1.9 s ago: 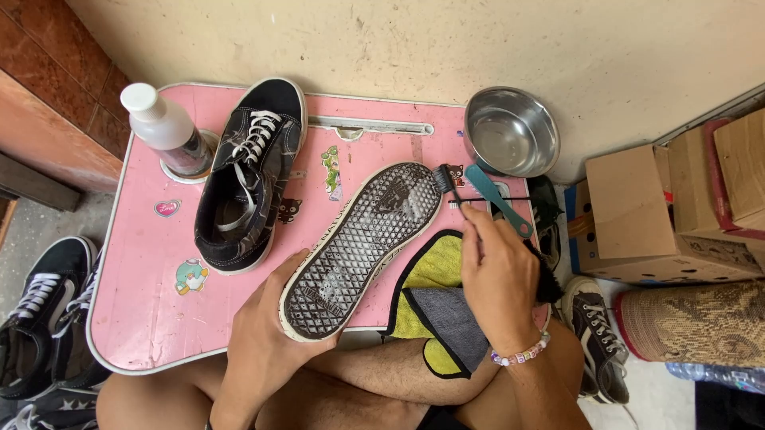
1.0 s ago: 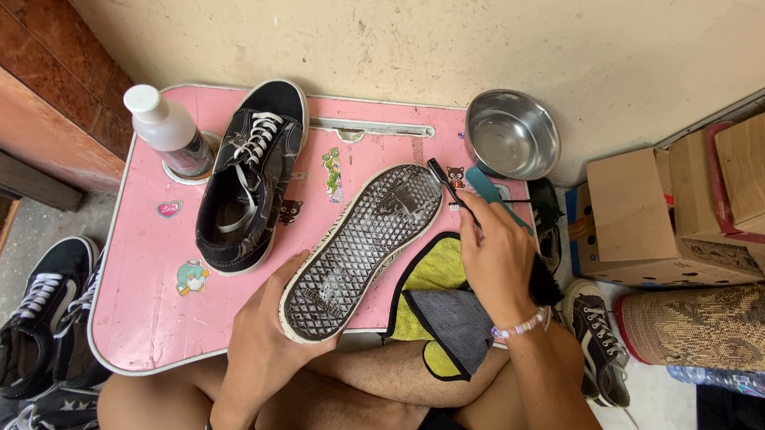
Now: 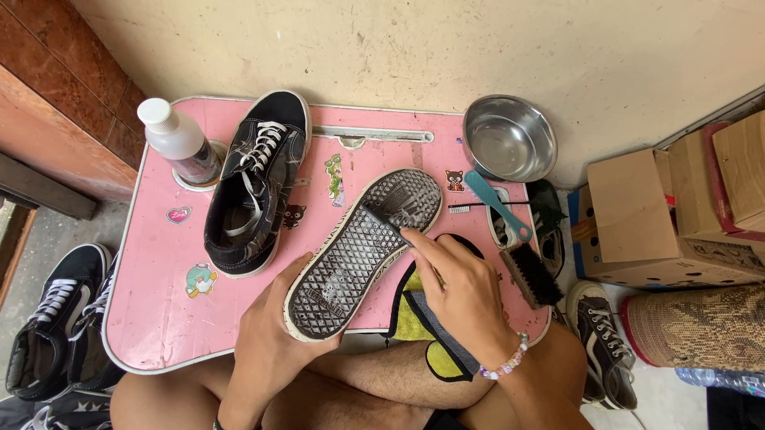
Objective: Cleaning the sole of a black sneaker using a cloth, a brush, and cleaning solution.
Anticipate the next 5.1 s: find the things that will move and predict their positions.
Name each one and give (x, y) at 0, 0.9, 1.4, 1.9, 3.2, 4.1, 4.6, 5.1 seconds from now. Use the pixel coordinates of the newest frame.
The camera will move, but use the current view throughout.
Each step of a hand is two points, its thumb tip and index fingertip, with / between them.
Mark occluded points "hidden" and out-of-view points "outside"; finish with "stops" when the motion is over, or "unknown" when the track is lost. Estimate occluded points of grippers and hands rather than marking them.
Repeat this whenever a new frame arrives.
black toothbrush-style brush: (406, 236) (422, 254) (423, 253) (382, 289) (397, 265) (386, 292) (389, 281) (387, 274)
right hand: (419, 259)/(405, 228) (434, 273)/(423, 247) (434, 278)/(425, 252) (403, 319)/(387, 289) (407, 291)/(400, 262) (401, 321)/(391, 289) (405, 314)/(393, 278) (400, 304)/(392, 270)

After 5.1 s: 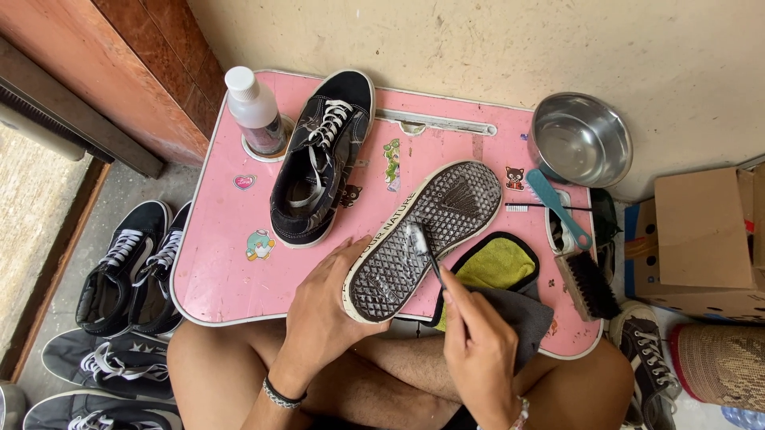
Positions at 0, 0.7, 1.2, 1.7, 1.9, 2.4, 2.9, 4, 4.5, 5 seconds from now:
black toothbrush-style brush: (439, 270) (431, 287) (413, 314) (407, 317) (397, 337) (423, 304) (410, 307) (473, 254) (476, 237) (473, 224)
right hand: (447, 302)/(445, 267) (442, 322)/(436, 287) (426, 346)/(420, 316) (427, 346)/(412, 317) (420, 358)/(400, 339) (438, 331)/(429, 304) (429, 342)/(415, 306) (480, 278)/(479, 252) (482, 269)/(477, 232) (488, 250)/(475, 216)

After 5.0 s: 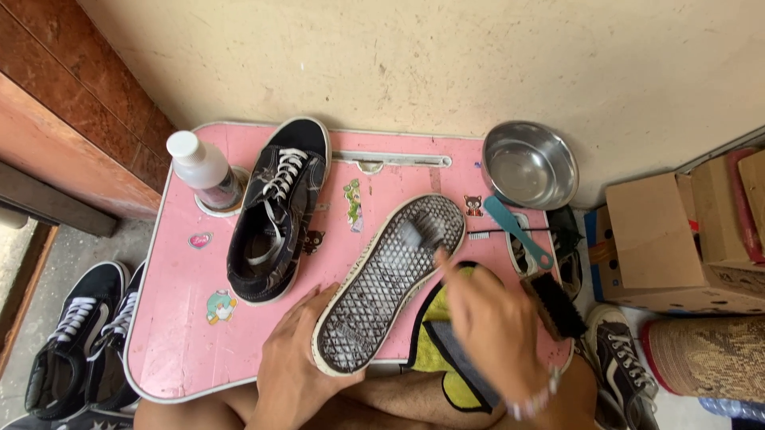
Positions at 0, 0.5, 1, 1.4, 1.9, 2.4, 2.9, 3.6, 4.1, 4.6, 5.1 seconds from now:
black toothbrush-style brush: (439, 254) (437, 254) (420, 284) (445, 252) (441, 256) (429, 262) (444, 243) (415, 288) (389, 339) (402, 331) (405, 334)
right hand: (456, 278)/(439, 247) (451, 278)/(439, 243) (441, 310)/(423, 276) (455, 274)/(447, 243) (451, 285)/(442, 250) (440, 289)/(431, 255) (452, 267)/(447, 239) (433, 313)/(418, 281) (415, 372)/(393, 338) (425, 356)/(407, 324) (423, 363)/(408, 334)

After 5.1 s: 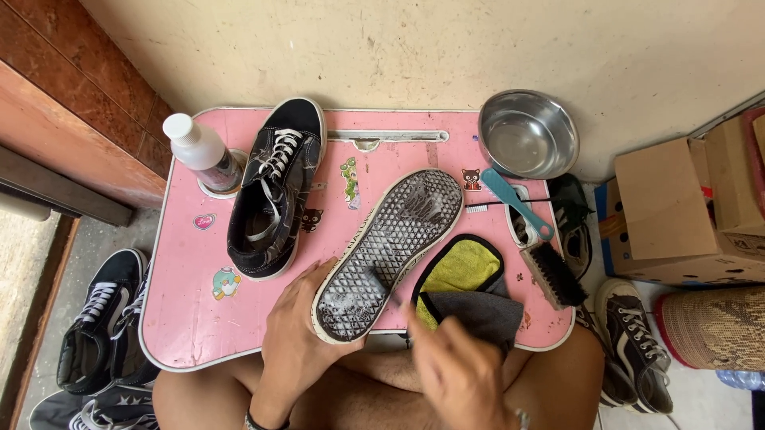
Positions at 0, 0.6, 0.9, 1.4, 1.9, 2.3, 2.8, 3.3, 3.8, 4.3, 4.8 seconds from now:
black toothbrush-style brush: (403, 307) (460, 250) (460, 254) (448, 253) (404, 294) (388, 322) (390, 309) (411, 278) (404, 313) (454, 258) (401, 302)
right hand: (421, 336)/(404, 307) (469, 275)/(464, 252) (468, 273)/(461, 252) (458, 278)/(447, 251) (422, 325)/(408, 294) (408, 352)/(392, 319) (408, 343)/(393, 307) (428, 313)/(416, 275) (424, 353)/(411, 315) (466, 285)/(461, 254) (417, 342)/(408, 304)

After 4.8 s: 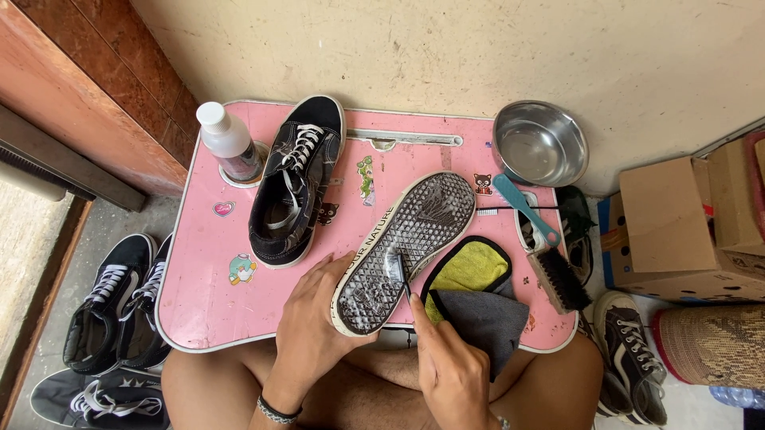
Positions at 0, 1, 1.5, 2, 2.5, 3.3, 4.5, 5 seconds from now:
black toothbrush-style brush: (410, 296) (418, 291) (448, 272) (428, 278) (451, 251) (451, 221) (451, 203) (467, 191)
right hand: (424, 336)/(417, 298) (431, 317)/(421, 282) (456, 300)/(453, 267) (439, 305)/(434, 269) (462, 276)/(449, 247) (463, 237)/(451, 212) (458, 221)/(452, 197) (472, 201)/(470, 187)

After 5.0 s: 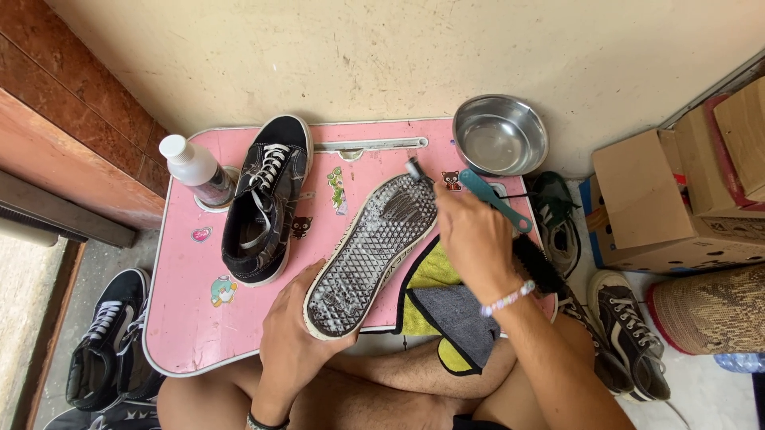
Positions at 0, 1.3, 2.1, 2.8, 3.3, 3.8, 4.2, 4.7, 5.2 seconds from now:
black toothbrush-style brush: (436, 190) (446, 258) (439, 263) (412, 302) (402, 301) (378, 337) (385, 323) (383, 325) (364, 326)
right hand: (442, 200)/(439, 186) (456, 280)/(447, 258) (453, 286)/(446, 261) (427, 328)/(417, 298) (421, 331)/(407, 298) (401, 363)/(383, 330) (406, 346)/(390, 316) (403, 353)/(387, 318) (386, 349)/(369, 318)

